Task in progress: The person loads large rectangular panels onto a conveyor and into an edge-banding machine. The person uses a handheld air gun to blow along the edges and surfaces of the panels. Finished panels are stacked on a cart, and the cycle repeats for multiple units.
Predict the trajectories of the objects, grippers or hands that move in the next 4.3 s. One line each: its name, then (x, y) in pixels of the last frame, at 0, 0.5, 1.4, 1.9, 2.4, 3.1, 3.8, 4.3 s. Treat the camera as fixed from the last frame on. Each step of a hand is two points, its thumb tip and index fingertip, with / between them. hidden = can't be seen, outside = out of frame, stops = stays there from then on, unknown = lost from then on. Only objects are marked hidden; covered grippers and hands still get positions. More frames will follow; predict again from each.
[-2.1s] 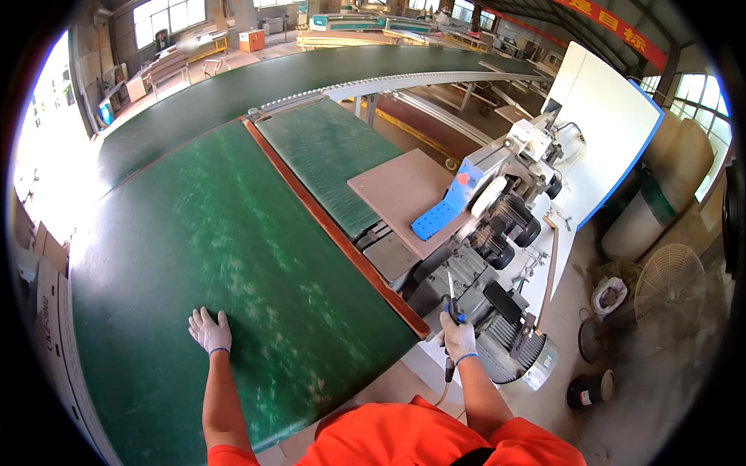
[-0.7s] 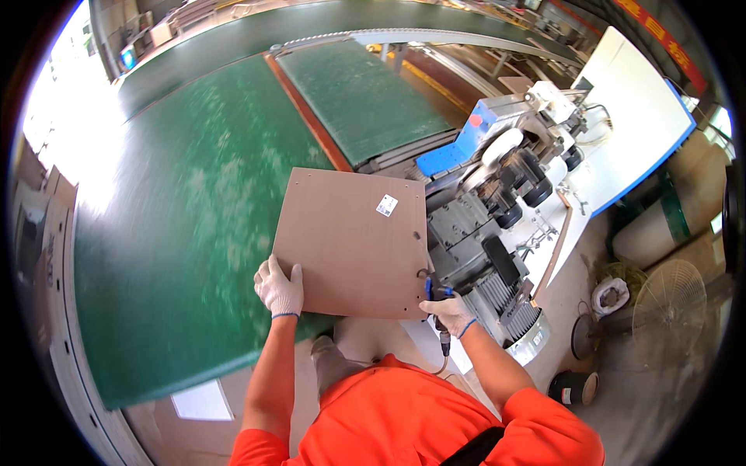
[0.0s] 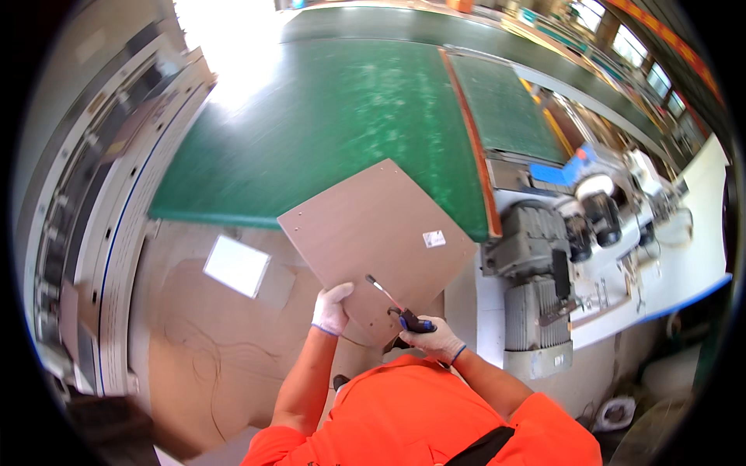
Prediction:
blue and black air gun: (408, 319) (321, 366) (284, 397) (337, 383) (431, 320) (499, 270) (532, 237) (469, 183)
small pinkish-brown panel: (375, 247) (178, 422) outside stops
small pinkish-brown panel: hidden hidden hidden hidden (554, 131) (554, 131) (487, 117) (456, 107)
left hand: (350, 286)/(353, 272) (213, 448)/(209, 440) outside (271, 462)/(270, 465) (301, 247)/(302, 245) (372, 177)/(362, 165) (450, 117)/(446, 105) (422, 119)/(417, 111)
right hand: (402, 336)/(409, 334) (325, 380)/(337, 371) (293, 408)/(301, 398) (343, 394)/(357, 383) (433, 336)/(440, 332) (490, 272)/(487, 283) (522, 233)/(524, 256) (462, 183)/(476, 202)

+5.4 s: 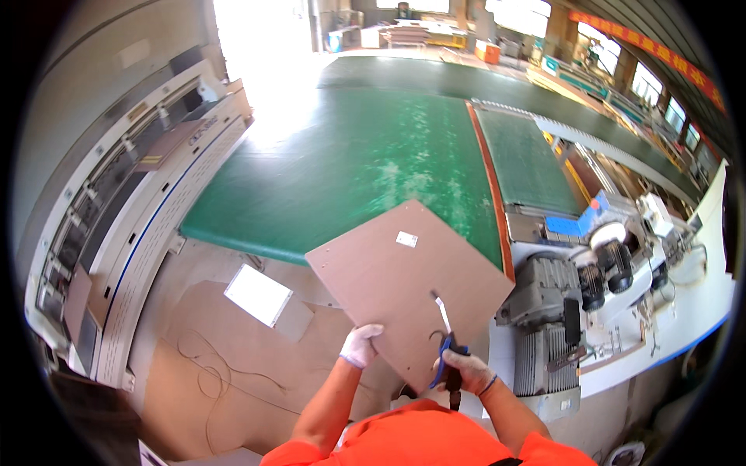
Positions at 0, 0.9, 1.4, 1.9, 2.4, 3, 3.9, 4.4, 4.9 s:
blue and black air gun: (450, 346) (282, 446) (279, 442) (315, 446) (415, 370) (470, 345) (479, 293) stops
small pinkish-brown panel: (408, 285) outside outside hidden hidden hidden hidden hidden hidden
left hand: (380, 328)/(387, 314) outside outside outside (300, 323)/(303, 320) (425, 246)/(421, 239) (432, 192)/(428, 183) (434, 194)/(430, 185) (433, 198)/(430, 189)
right hand: (445, 355)/(438, 365) (290, 457)/(302, 454) (290, 453)/(293, 449) (328, 452)/(339, 442) (415, 387)/(423, 387) (466, 355)/(465, 359) (473, 294)/(472, 306) stops

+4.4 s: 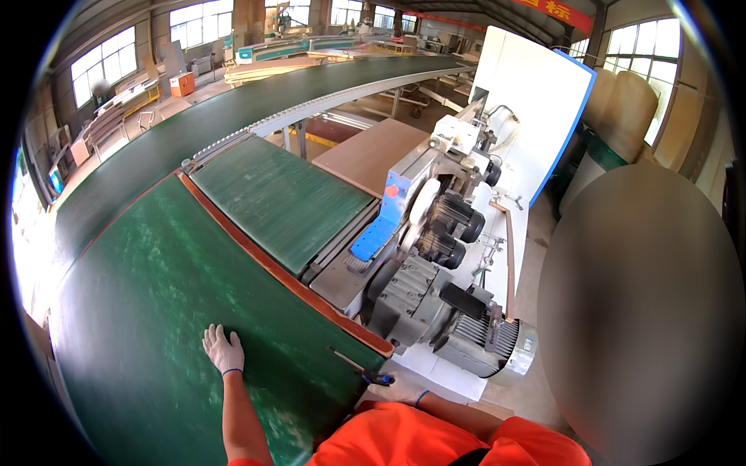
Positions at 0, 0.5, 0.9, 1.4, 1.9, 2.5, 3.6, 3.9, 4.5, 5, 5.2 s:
blue and black air gun: (369, 376) (368, 376) (368, 376) (379, 357) (390, 337) (410, 341) (403, 389) (412, 402) outside hidden hidden
large pinkish-brown panel: (373, 157) (373, 157) (373, 157) (373, 157) (373, 157) (284, 256) (323, 429) outside hidden hidden hidden
left hand: (231, 334)/(219, 327) (235, 340)/(223, 332) (236, 341)/(223, 333) (235, 337)/(222, 330) (242, 280)/(226, 269) (235, 234)/(219, 228) (237, 459)/outside outside unknown
right hand: (371, 387)/(374, 382) (372, 390)/(375, 382) (370, 387)/(372, 378) (375, 368)/(384, 367) (382, 351)/(394, 355) (402, 351)/(411, 358) (405, 388)/(409, 397) (407, 397)/(409, 405) outside unknown

